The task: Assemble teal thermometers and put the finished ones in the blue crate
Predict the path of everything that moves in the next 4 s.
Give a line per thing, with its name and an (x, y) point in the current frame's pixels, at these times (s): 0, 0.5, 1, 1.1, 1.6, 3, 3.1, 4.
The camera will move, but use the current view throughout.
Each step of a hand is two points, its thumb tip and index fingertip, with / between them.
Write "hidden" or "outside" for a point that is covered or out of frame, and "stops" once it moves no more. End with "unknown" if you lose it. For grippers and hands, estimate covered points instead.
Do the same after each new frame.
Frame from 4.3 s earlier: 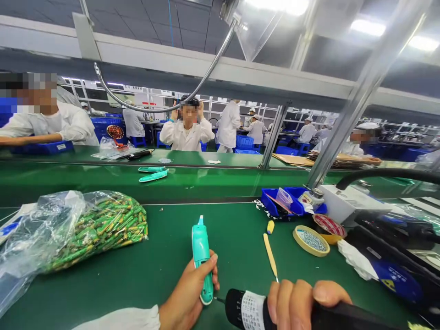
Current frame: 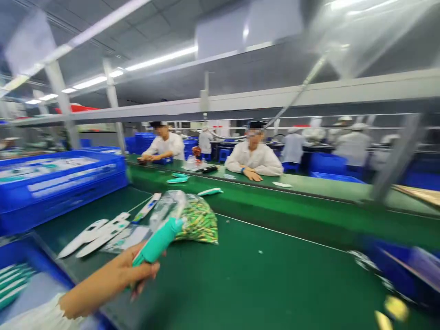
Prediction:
black electric screwdriver: hidden hidden hidden hidden (339, 322) hidden hidden outside
teal thermometer: (157, 244) (275, 284) (275, 277) (271, 274) (273, 236) (296, 242) (292, 245) (279, 288)
left hand: (162, 263)/(155, 266) (258, 301)/(266, 284) (254, 293)/(267, 275) (253, 289)/(263, 264) (254, 269)/(249, 245) (210, 207)/(206, 190) (228, 226)/(224, 199) (269, 255)/(289, 277)

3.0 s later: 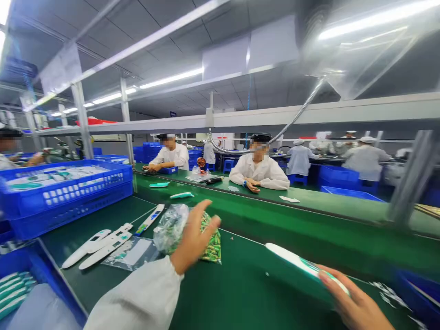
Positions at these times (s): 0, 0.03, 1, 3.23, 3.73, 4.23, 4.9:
teal thermometer: (306, 268) (302, 271) (289, 323) hidden (278, 297) (283, 315) (282, 314)
left hand: (214, 224)/(210, 205) (232, 245)/(228, 215) (277, 281)/(300, 310) unknown

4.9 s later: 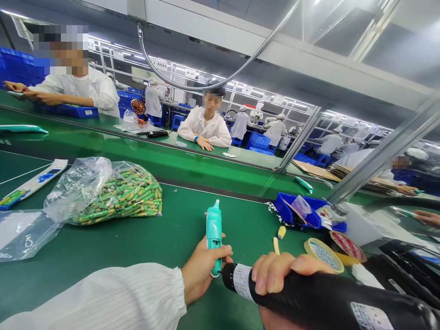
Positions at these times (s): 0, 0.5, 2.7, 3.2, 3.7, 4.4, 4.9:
black electric screwdriver: (323, 298) (353, 307) hidden hidden hidden (281, 240) (281, 240)
teal thermometer: (214, 239) (223, 252) hidden hidden hidden (175, 202) (197, 224)
left hand: (231, 244)/(224, 235) (244, 261)/(234, 247) unknown
right hand: (323, 281)/(303, 271) (363, 305)/(333, 301) unknown

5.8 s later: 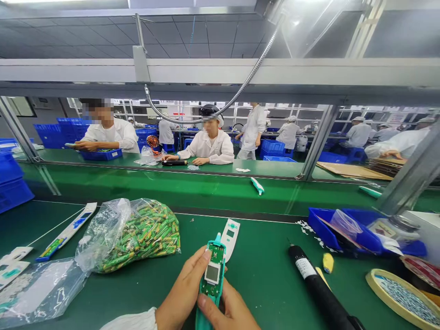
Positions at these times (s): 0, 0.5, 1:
teal thermometer: (212, 280) (245, 311) outside
yellow-handled pick tool: (322, 278) (322, 278) (332, 285)
left hand: (211, 248)/(213, 246) (250, 291)/(251, 282) (268, 307)/(276, 321)
right hand: (196, 293)/(196, 283) (344, 293)/(336, 297) (338, 289)/(342, 291)

